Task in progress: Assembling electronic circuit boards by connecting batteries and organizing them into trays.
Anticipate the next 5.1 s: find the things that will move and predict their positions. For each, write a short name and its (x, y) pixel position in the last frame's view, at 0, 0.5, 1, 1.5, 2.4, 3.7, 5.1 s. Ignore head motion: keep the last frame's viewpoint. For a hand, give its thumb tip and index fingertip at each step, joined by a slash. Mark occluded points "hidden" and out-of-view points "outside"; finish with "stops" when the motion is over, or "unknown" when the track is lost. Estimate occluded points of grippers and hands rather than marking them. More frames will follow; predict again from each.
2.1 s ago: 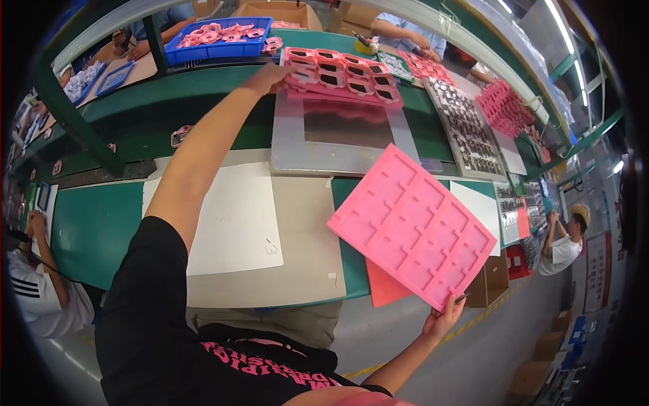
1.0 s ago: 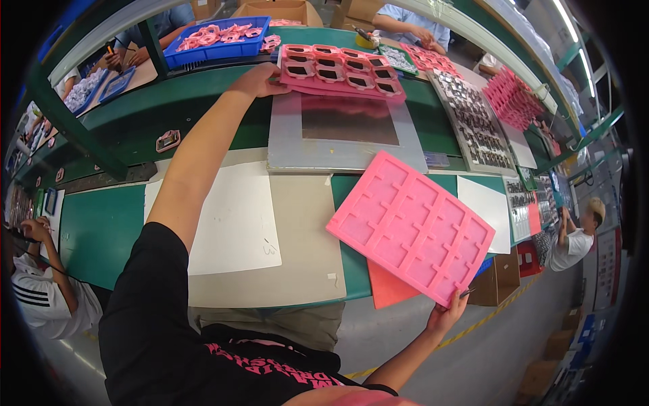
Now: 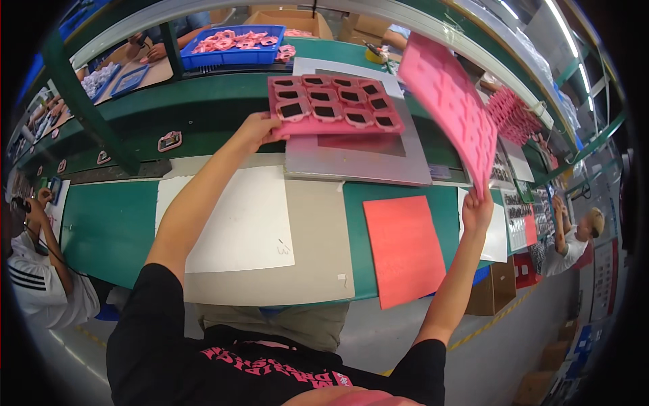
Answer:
empty pink tray: (451, 107) (381, 64) (366, 78) stops
stacked pink trays of screen casings: (335, 105) (306, 140) (306, 135) (307, 134) (221, 247) (223, 220) (223, 220)
red foam sheet: (404, 249) (404, 249) (404, 249) (404, 249) (404, 249) (404, 249) (516, 260)
metal tweezers: hidden hidden hidden hidden (155, 187) (264, 329) (511, 300)
left hand: (279, 123)/(282, 121) (238, 169)/(242, 163) (230, 120)/(246, 129) (226, 122)/(242, 127) (255, 355)/(253, 326) (182, 306)/(169, 291) (147, 279)/(143, 261)
right hand: (484, 181)/(480, 175) (413, 96)/(413, 105) (380, 117)/(380, 127) (356, 121)/(357, 128) (163, 190)/(165, 190) (250, 329)/(263, 321) (507, 291)/(504, 290)

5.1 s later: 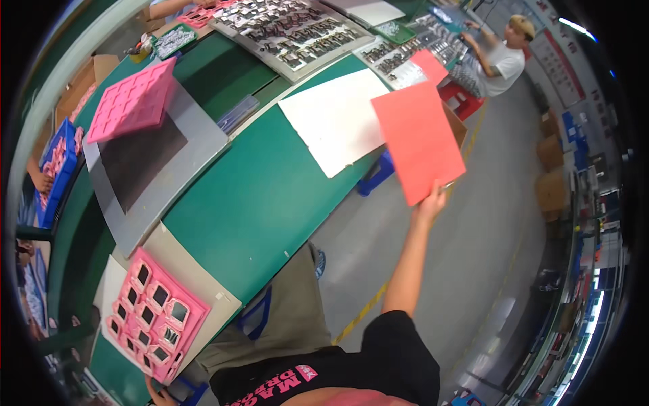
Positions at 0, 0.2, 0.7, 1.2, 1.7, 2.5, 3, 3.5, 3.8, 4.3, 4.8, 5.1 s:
red foam sheet: (418, 140) (418, 106) (455, 89) (445, 36) (416, 12) stops
metal tray of circuit boards: (289, 28) (289, 28) (289, 28) (289, 28) (289, 28) (297, 33) (292, 35) (292, 41) (292, 44) (280, 35) (269, 30) (268, 25)
metal tweezers: (446, 186) (448, 140) (467, 135) (458, 81) (420, 52) (354, 16) (357, 21) (354, 15) (352, 16) hidden hidden hidden
left hand: (158, 390)/(148, 383) outside/(173, 405) (275, 276)/(282, 270) (360, 107)/(360, 96) (360, 102)/(360, 89) (264, 41)/(251, 43) (258, 35)/(259, 43) (249, 40)/(249, 50) (246, 41)/(247, 49) (243, 45)/(248, 47) (243, 44)/(243, 47) (242, 40)/(244, 43)
right hand: (432, 179)/(428, 177) (444, 140)/(439, 141) (461, 131)/(455, 133) (457, 74)/(453, 75) (437, 58)/(435, 66) (354, 16)/(353, 17) (354, 20)/(357, 25) (347, 16)/(356, 27) (346, 14)/(354, 27) (350, 13)/(356, 23) (347, 15)/(353, 21) (343, 12)/(349, 18)

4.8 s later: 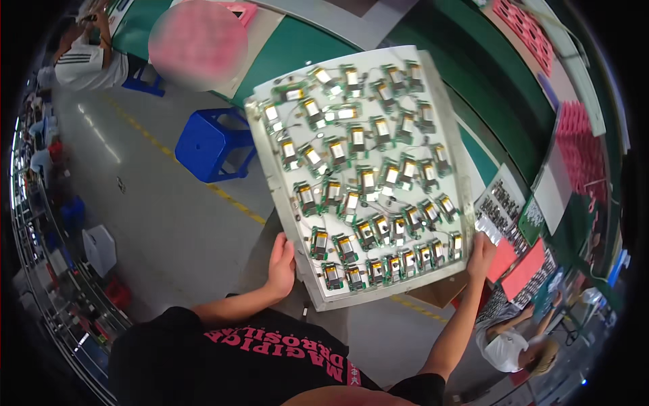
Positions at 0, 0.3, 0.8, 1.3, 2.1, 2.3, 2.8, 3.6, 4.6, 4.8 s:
metal tray of circuit boards: (362, 178) (370, 163) (379, 154) (371, 154) (367, 157) (369, 157) (371, 139) stops
metal tweezers: hidden hidden hidden (487, 250) (403, 296) (391, 296) hidden hidden outside outside
left hand: (289, 244)/(294, 230) (291, 238)/(298, 225) (296, 234)/(304, 222) (292, 231)/(302, 220) (254, 207)/(266, 205) (217, 138)/(225, 140) (170, 91)/(171, 96) (196, 24)/(199, 29) outside outside
right hand: (479, 234)/(475, 249) (481, 228)/(476, 241) (489, 224)/(483, 236) (483, 243)/(487, 242) (402, 287)/(411, 289) (391, 283)/(395, 288) (401, 274)/(398, 278) (307, 93)/(299, 106) outside outside

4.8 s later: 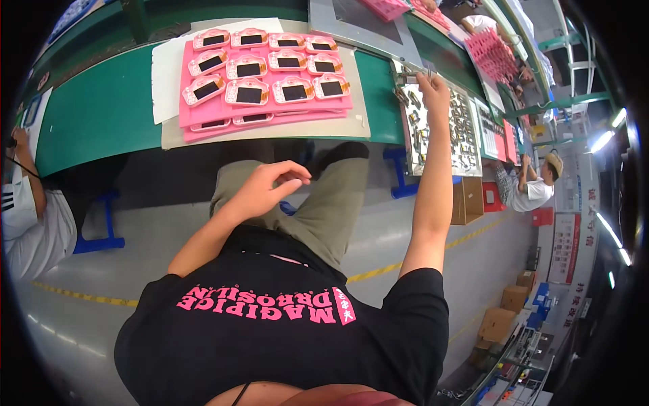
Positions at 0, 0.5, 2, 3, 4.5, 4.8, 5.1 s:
metal tweezers: (429, 73) (416, 54) (430, 103) (452, 75) (347, 143) (369, 141) (390, 139)
green circuit board with battery: (408, 79) (396, 62) (415, 114) (428, 81) (330, 161) (312, 147) (265, 146)
green circuit board with battery: (401, 95) (366, 79) (402, 117) (408, 93) (401, 78) stops
green circuit board with battery: hidden hidden (401, 183) (401, 110) (396, 114) stops
left hand: (296, 185)/(305, 180) (355, 116)/(358, 112) (404, 173)/(410, 164) (403, 105)/(398, 103) (338, 162)/(339, 171) (314, 157)/(300, 167) (276, 152)/(264, 160)
right hand: (420, 76)/(420, 83) (408, 56)/(407, 56) (423, 109)/(425, 108) (444, 78)/(443, 76) (337, 154)/(342, 154) (382, 118)/(385, 105) (373, 133)/(378, 120)

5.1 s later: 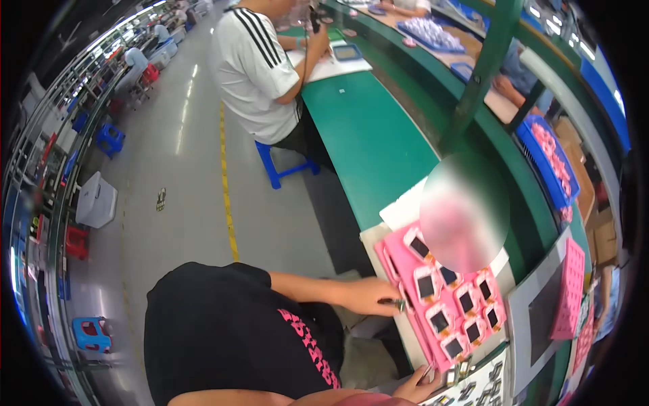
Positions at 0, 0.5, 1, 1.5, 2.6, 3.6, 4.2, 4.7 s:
metal tweezers: (426, 376) (413, 383) (401, 389) (443, 358) (456, 358) (455, 359) (448, 355) (446, 353)
green circuit board with battery: (396, 302) (412, 309) (398, 364) (464, 330) (473, 344) (467, 340) (461, 345) (459, 345)
left hand: (394, 311)/(386, 305) (410, 322)/(410, 317) (396, 375)/(381, 373) (459, 342)/(463, 329) (466, 351)/(469, 344) (466, 347)/(470, 339) (458, 352)/(457, 349) (456, 351)/(454, 350)
right hand: (426, 363)/(438, 362) (423, 374)/(415, 368) (402, 389)/(392, 386) (438, 363)/(438, 356) (452, 362)/(447, 358) (449, 364)/(446, 359) (440, 362)/(444, 355) (438, 361)/(444, 356)

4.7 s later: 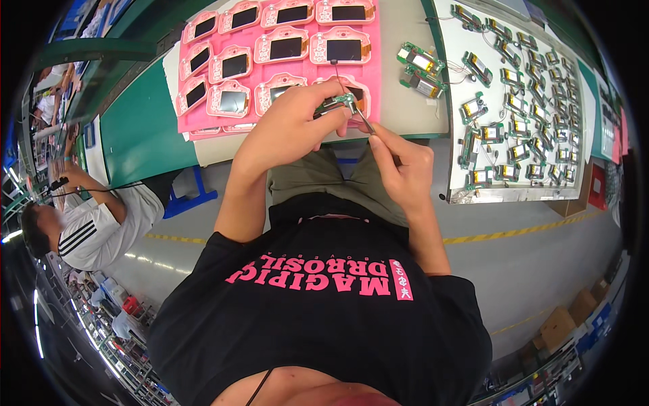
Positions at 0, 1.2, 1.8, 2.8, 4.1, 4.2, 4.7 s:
metal tweezers: (365, 122) (369, 127) (371, 123) (368, 130) (367, 129) (368, 130) (377, 134)
green circuit board with battery: (336, 105) (342, 111) (342, 108) (341, 115) (341, 116) (342, 117) (352, 115)
left hand: (343, 116)/(349, 113) (356, 119)/(358, 113) (356, 120)/(354, 106) (355, 129)/(356, 113) (354, 129)/(353, 118) (354, 129)/(352, 119) (368, 123)/(364, 113)
right hand: (373, 143)/(369, 128) (377, 150)/(374, 134) (379, 144)/(378, 129) (376, 152)/(368, 138) (376, 151)/(375, 136) (377, 151)/(376, 136) (385, 154)/(383, 138)

